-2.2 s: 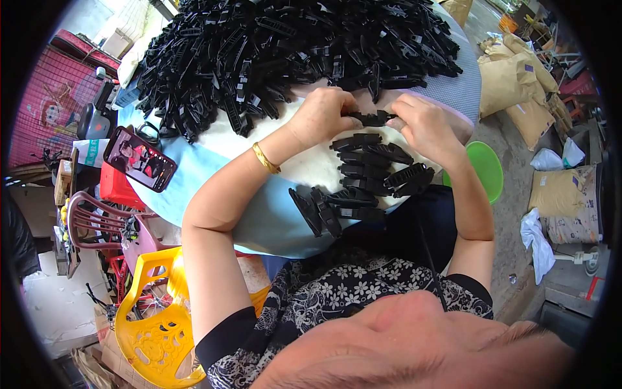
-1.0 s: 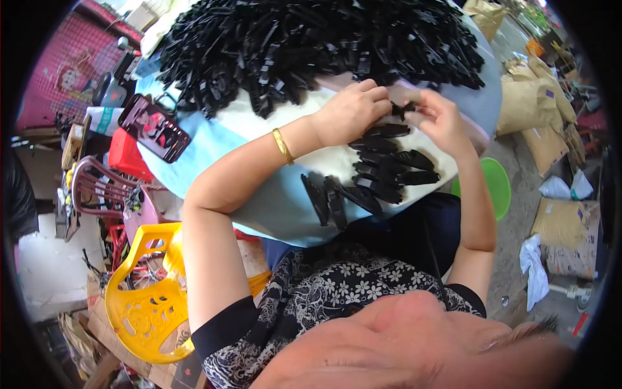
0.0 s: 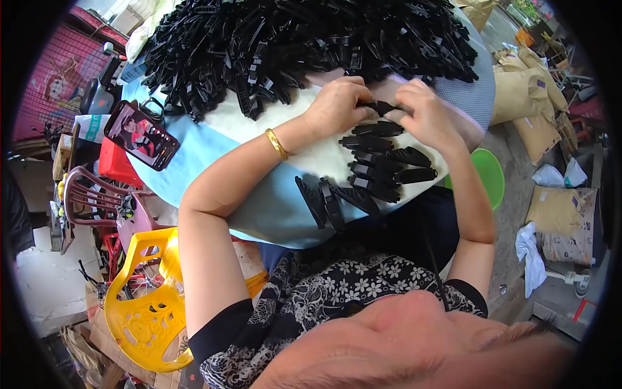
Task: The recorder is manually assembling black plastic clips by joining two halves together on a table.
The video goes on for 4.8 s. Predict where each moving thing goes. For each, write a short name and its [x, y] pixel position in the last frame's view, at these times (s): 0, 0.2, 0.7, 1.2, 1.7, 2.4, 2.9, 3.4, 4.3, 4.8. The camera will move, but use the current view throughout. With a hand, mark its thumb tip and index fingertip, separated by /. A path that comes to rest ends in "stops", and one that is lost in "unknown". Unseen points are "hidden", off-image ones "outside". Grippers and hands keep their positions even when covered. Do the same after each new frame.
black plastic clip: [376, 107] [378, 109] [388, 96] [420, 134] stops
black plastic clip: hidden hidden hidden [368, 94] [362, 101] [374, 101] [376, 117] [376, 117] [376, 117] hidden
black plastic clip: hidden hidden hidden hidden hidden hidden [379, 78] [379, 94] [377, 101] [375, 111]
small black clip half: hidden hidden hidden [417, 72] [407, 96] [391, 98] hidden hidden hidden hidden
small black clip half: hidden hidden hidden hidden hidden hidden [404, 54] [402, 69] [395, 100] hidden
left hand: [365, 113]/[367, 103] [365, 115]/[365, 106] [378, 111]/[376, 89] [365, 107]/[365, 95] [352, 99]/[363, 84] [363, 108]/[359, 98] [368, 97]/[369, 80] [359, 95]/[354, 87] [360, 104]/[362, 93] [362, 116]/[363, 106]
right hand: [395, 114]/[401, 104] [394, 118]/[396, 105] [393, 97]/[393, 88] [414, 77]/[416, 63] [407, 93]/[408, 87] [396, 104]/[395, 93] [400, 65]/[401, 57] [411, 76]/[411, 72] [398, 107]/[406, 99] [391, 108]/[394, 103]

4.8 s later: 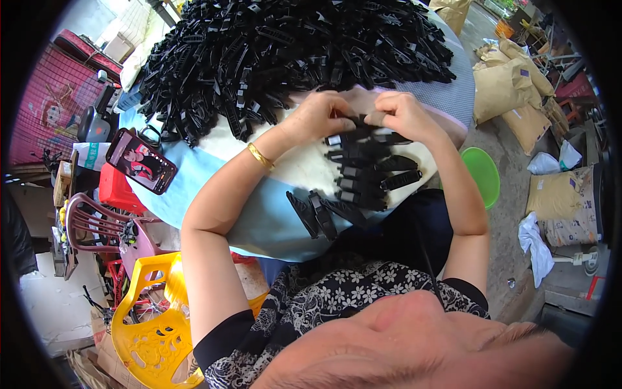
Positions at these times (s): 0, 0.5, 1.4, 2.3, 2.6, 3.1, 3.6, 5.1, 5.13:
black plastic clip: hidden [342, 83] [357, 114] [359, 120] [359, 120] [359, 120] [359, 120] hidden hidden
black plastic clip: hidden hidden hidden [337, 87] [341, 94] [348, 103] [354, 104] [362, 121] [362, 121]
small black clip half: hidden [387, 87] [372, 111] hidden hidden hidden hidden hidden hidden
small black clip half: hidden hidden hidden [366, 84] [372, 106] [378, 105] [364, 103] hidden hidden
left hand: [347, 129]/[347, 119] [341, 101]/[342, 87] [346, 122]/[347, 108] [325, 96]/[330, 85] [329, 102]/[334, 91] [344, 108]/[344, 98] [342, 111]/[343, 102] [341, 112]/[349, 97] [342, 114]/[350, 99]
right hand: [373, 118]/[376, 113] [394, 93]/[385, 79] [378, 119]/[376, 106] [372, 90]/[364, 79] [380, 105]/[378, 97] [382, 111]/[383, 100] [372, 103]/[367, 96] [379, 104]/[372, 94] [379, 106]/[372, 94]

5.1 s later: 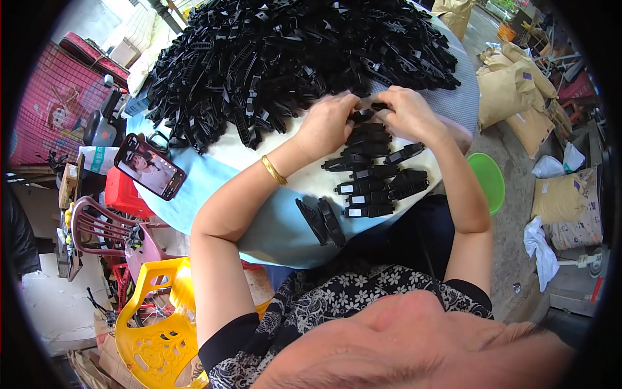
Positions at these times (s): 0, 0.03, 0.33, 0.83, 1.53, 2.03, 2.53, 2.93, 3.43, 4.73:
black plastic clip: [361, 116] [361, 116] [347, 113] [362, 120] [359, 124] [360, 128] hidden hidden hidden hidden
black plastic clip: hidden hidden hidden hidden hidden hidden hidden hidden [350, 96] [359, 131]
small black clip half: [380, 106] [381, 107] [375, 131] [374, 117] [376, 120] hidden hidden hidden hidden hidden
small black clip half: hidden hidden hidden [331, 146] [331, 146] [325, 141] [354, 125] [353, 126] [364, 110] [377, 126]
left hand: [347, 120]/[354, 105] [348, 122]/[355, 107] [346, 117]/[352, 107] [349, 125]/[352, 111] [348, 131]/[345, 117] [319, 151]/[330, 131] [352, 133]/[353, 118] [338, 86]/[333, 81] [338, 82]/[333, 77] [348, 137]/[350, 123]
right hand: [383, 112]/[377, 101] [384, 113]/[377, 102] [386, 135]/[378, 124] [370, 128]/[364, 115] [379, 128]/[375, 117] [360, 142]/[360, 125] [365, 127]/[358, 119] [372, 106]/[360, 91] [373, 119]/[364, 106] [392, 131]/[392, 120]

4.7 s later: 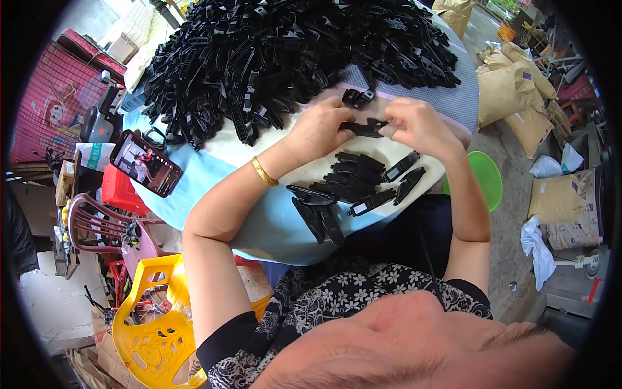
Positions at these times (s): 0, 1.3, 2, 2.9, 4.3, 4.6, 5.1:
black plastic clip: [360, 128] [367, 151] [367, 151] [367, 151] hidden hidden hidden
black plastic clip: hidden hidden [351, 123] [350, 127] [356, 147] stops
small black clip half: hidden [374, 99] [383, 128] [362, 125] hidden hidden hidden
small black clip half: hidden hidden hidden hidden [386, 129] [381, 121] [367, 122]
left hand: [347, 134]/[349, 120] [319, 93]/[327, 83] [353, 117]/[353, 106] [344, 136]/[342, 123] [344, 122]/[344, 116] [337, 130]/[337, 118] [347, 133]/[345, 122]
right hand: [391, 129]/[392, 117] [377, 110]/[372, 96] [385, 138]/[393, 125] [368, 134]/[366, 123] [393, 137]/[391, 125] [385, 135]/[391, 125] [376, 125]/[367, 116]

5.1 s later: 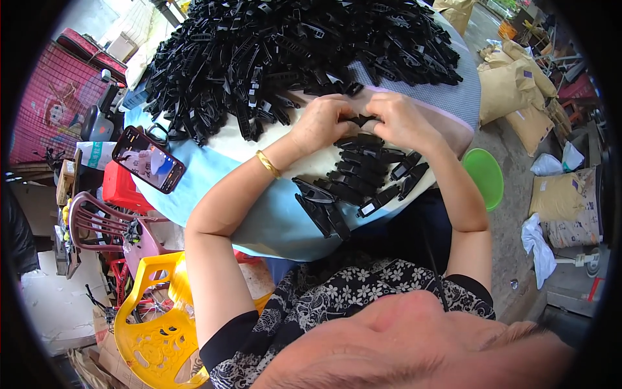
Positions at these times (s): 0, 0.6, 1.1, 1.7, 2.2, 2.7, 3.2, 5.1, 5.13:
black plastic clip: [357, 120] [371, 137] stops
black plastic clip: hidden hidden [346, 98] [356, 111] [360, 97] [365, 113] [364, 111] [375, 130] [375, 130]
small black clip half: hidden hidden hidden [384, 127] [391, 114] [383, 105] [381, 106] hidden hidden
left hand: [350, 130]/[348, 118] [271, 106]/[283, 97] [331, 104]/[341, 94] [340, 118]/[352, 105] [357, 104]/[352, 88] [352, 113]/[340, 108] [346, 119]/[348, 110] [332, 113]/[330, 109] [332, 115]/[329, 110]
right hand: [379, 122]/[370, 113] [366, 103]/[353, 89] [370, 127]/[355, 109] [395, 134]/[396, 124] [403, 123]/[398, 109] [397, 112]/[391, 101] [386, 114]/[389, 103] [377, 88]/[369, 83] [381, 93]/[374, 89]

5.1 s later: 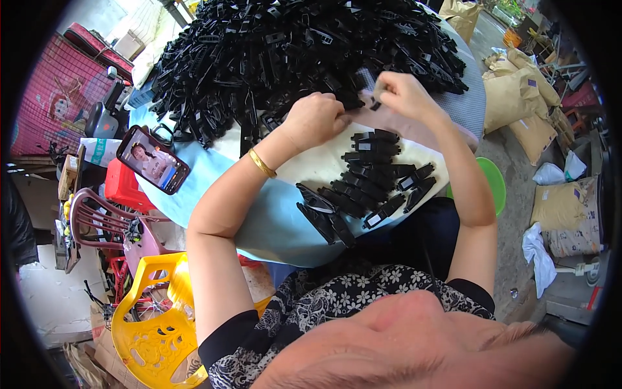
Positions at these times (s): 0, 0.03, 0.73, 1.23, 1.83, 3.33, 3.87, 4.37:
black plastic clip: hidden hidden [356, 106] [354, 96] [366, 117] [377, 133] stops
small black clip half: [375, 105] [379, 110] [387, 115] [397, 102] [379, 116] hidden hidden hidden
small black clip half: hidden hidden hidden hidden hidden [402, 117] [407, 117] [387, 116]
left hand: [338, 120]/[335, 115] [338, 121]/[335, 117] [347, 116]/[359, 97] [361, 106]/[354, 91] [353, 121]/[356, 112] [370, 121]/[378, 106] [362, 122]/[363, 110] [365, 122]/[364, 113]
right hand: [383, 96]/[376, 90] [387, 101]/[380, 97] [391, 124]/[391, 112] [399, 113]/[396, 99] [388, 119]/[383, 112] [416, 116]/[401, 110] [416, 125]/[412, 113] [402, 119]/[394, 112]

